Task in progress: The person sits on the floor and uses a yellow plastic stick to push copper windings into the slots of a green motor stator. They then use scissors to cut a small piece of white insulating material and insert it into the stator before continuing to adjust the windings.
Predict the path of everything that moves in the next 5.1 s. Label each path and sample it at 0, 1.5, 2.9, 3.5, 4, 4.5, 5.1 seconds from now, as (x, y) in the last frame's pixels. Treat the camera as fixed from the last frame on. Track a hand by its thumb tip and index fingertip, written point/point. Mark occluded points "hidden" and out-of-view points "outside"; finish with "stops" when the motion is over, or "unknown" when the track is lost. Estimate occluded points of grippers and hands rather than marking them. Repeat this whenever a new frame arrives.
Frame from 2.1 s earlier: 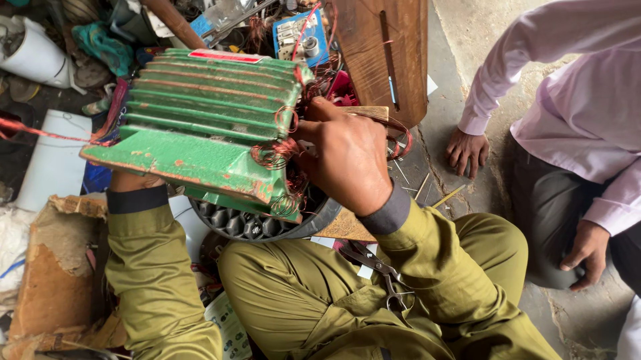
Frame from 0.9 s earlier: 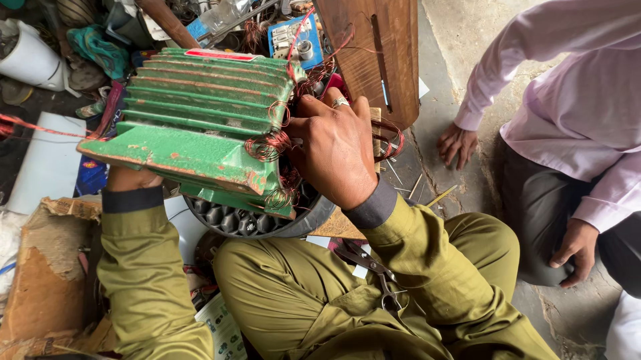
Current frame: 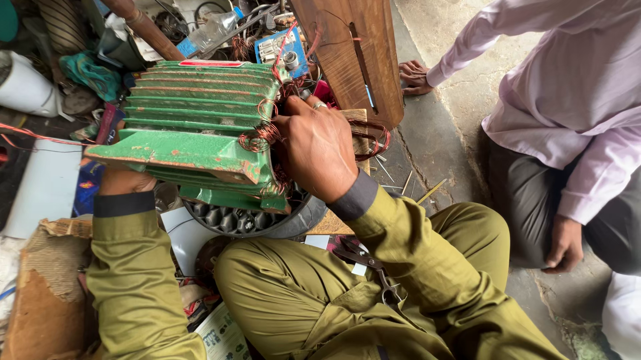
green motor stator with copper windings: (198, 133) (265, 147) (271, 141) (274, 136) (280, 134) (277, 136) (283, 132)
left hand: (147, 138)/(142, 117) (198, 178)/(198, 172) (185, 169)/(188, 166) (196, 167)/(194, 167) (196, 167)/(192, 164) (197, 163)/(195, 153) (196, 163)/(190, 134)
right hand: (284, 145)/(276, 131) (319, 127)/(310, 117) (326, 135)/(301, 118) (335, 131)/(307, 103) (339, 115)/(318, 93) (330, 112)/(308, 94) (351, 87)/(333, 95)

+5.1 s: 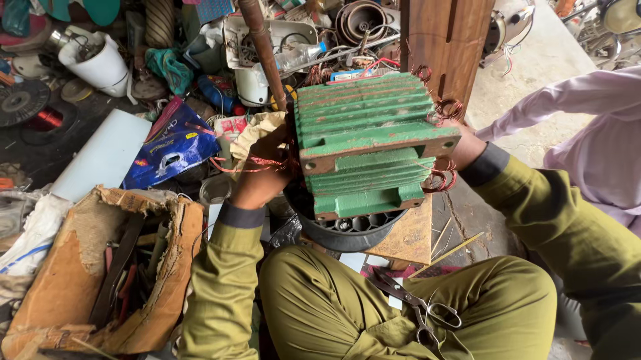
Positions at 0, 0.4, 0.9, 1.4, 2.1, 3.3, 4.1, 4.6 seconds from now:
green motor stator with copper windings: (369, 145) (358, 146) (355, 152) (352, 148) (355, 149) (355, 147) (347, 153) (354, 155)
left hand: (296, 155)/(301, 128) (294, 160)/(295, 137) (289, 168)/(286, 166) (281, 160)/(284, 157) (282, 155)/(284, 153) (279, 160)/(284, 156) (286, 166)/(286, 155) (286, 165)/(287, 162)
right hand: (428, 120)/(408, 124) (415, 150)/(402, 128) (399, 155)/(381, 132) (415, 128)/(389, 125) (405, 159)/(389, 140) (405, 153)/(388, 131) (401, 158)/(380, 137) (405, 159)/(383, 142)

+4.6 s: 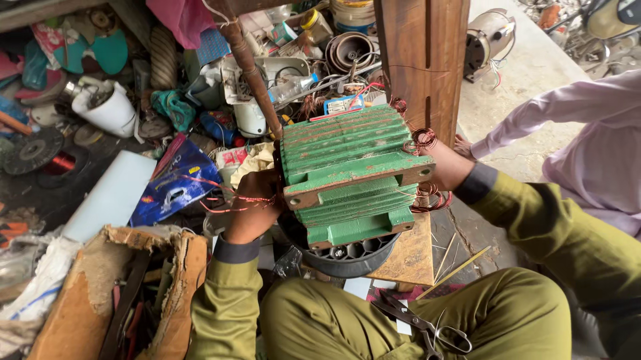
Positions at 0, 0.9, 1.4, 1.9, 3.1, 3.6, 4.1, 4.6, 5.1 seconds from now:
green motor stator with copper windings: (351, 174) (350, 166) (359, 156) (358, 142) (364, 163) (372, 159) (371, 153) (376, 160) (388, 157)
yellow plastic stick: (454, 272) (454, 272) (454, 272) (454, 272) (491, 263) (572, 274) (412, 332) (369, 333) (375, 324)
left hand: (282, 189)/(282, 186) (284, 161)/(273, 127) (305, 160)/(293, 131) (336, 206)/(289, 179) (371, 210)/(358, 199) (366, 207)/(357, 196) (364, 211)/(358, 208) (373, 216)/(363, 205) (382, 221)/(370, 205)
right hand: (404, 173)/(380, 158) (431, 162)/(424, 149) (413, 130)/(449, 83) (398, 105)/(396, 73) (453, 256)/(455, 255) (562, 268)/(561, 255) (414, 275)/(408, 255) (379, 237)/(372, 217) (375, 225)/(365, 201)

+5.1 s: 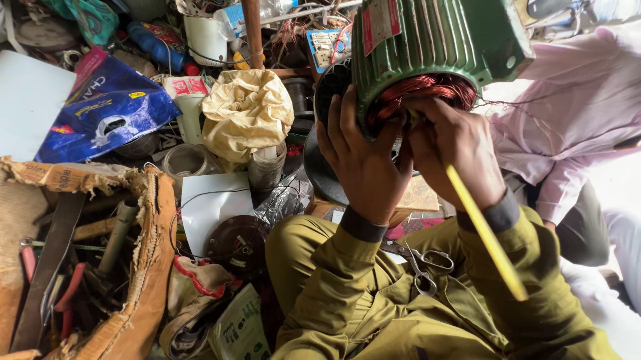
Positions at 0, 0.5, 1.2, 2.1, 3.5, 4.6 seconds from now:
yellow plastic stick: (471, 208) (423, 224) (437, 226) (456, 245) (449, 234) (564, 239)
left hand: (409, 136)/(400, 117) (406, 134)/(400, 127) (408, 137)/(404, 131) (409, 133)/(398, 136) (404, 132)/(372, 131) (396, 124)/(349, 86)
right hand: (419, 130)/(410, 104) (404, 127)/(403, 112) (413, 119)/(410, 101) (425, 128)/(446, 124) (420, 119)/(408, 118) (429, 116)/(417, 104)

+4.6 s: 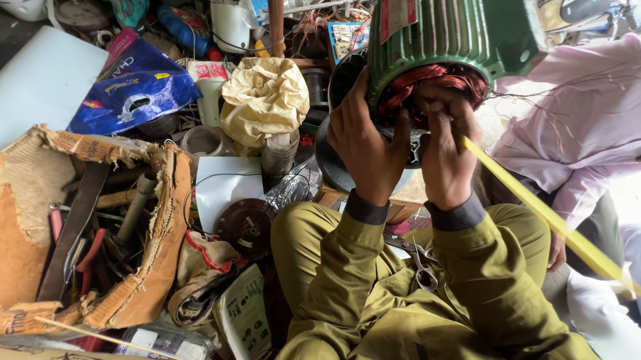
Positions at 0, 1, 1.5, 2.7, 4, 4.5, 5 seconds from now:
yellow plastic stick: (541, 208) (533, 236) (542, 222) (511, 230) (448, 231) (509, 231) (421, 230)
left hand: (406, 112)/(363, 70) (407, 109)/(364, 68) (406, 111)/(362, 72) (402, 118)/(359, 95) (418, 124)/(412, 126) (413, 114)/(347, 72) (410, 119)/(364, 57)
right hand: (438, 107)/(427, 94) (438, 119)/(437, 113) (439, 133)/(433, 125) (440, 121)/(453, 114) (429, 117)/(427, 106) (428, 115)/(434, 102) (415, 119)/(424, 89)

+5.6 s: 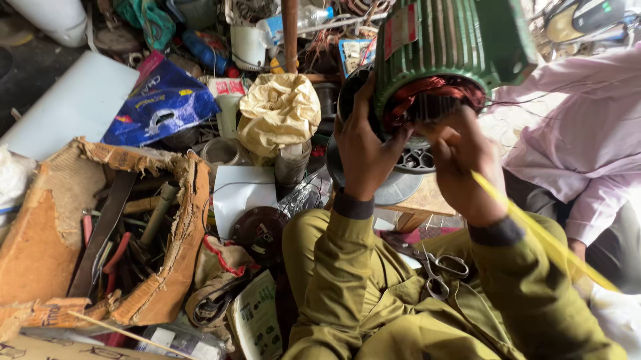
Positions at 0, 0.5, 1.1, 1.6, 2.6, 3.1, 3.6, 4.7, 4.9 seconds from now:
green motor stator with copper windings: (443, 60) (429, 62) (424, 65) (430, 60) (449, 76) (448, 65) (460, 74) (463, 83) (460, 84)
yellow plastic stick: (526, 222) (570, 245) (593, 207) (612, 215) (593, 232) (578, 241) (572, 220) (559, 212) (553, 248)
left hand: (411, 125)/(372, 73) (411, 102)/(364, 63) (408, 108)/(366, 65) (415, 107)/(374, 43) (416, 124)/(402, 75) (403, 151)/(373, 103) (420, 164)/(397, 143) (447, 153)/(439, 147) (448, 153)/(435, 146)
right hand: (439, 140)/(444, 134) (493, 191)/(501, 185) (513, 175)/(500, 177) (512, 165)/(512, 159) (468, 154)/(462, 143) (459, 138)/(457, 123) (455, 129)/(445, 117) (468, 136)/(454, 129) (463, 138)/(449, 130)

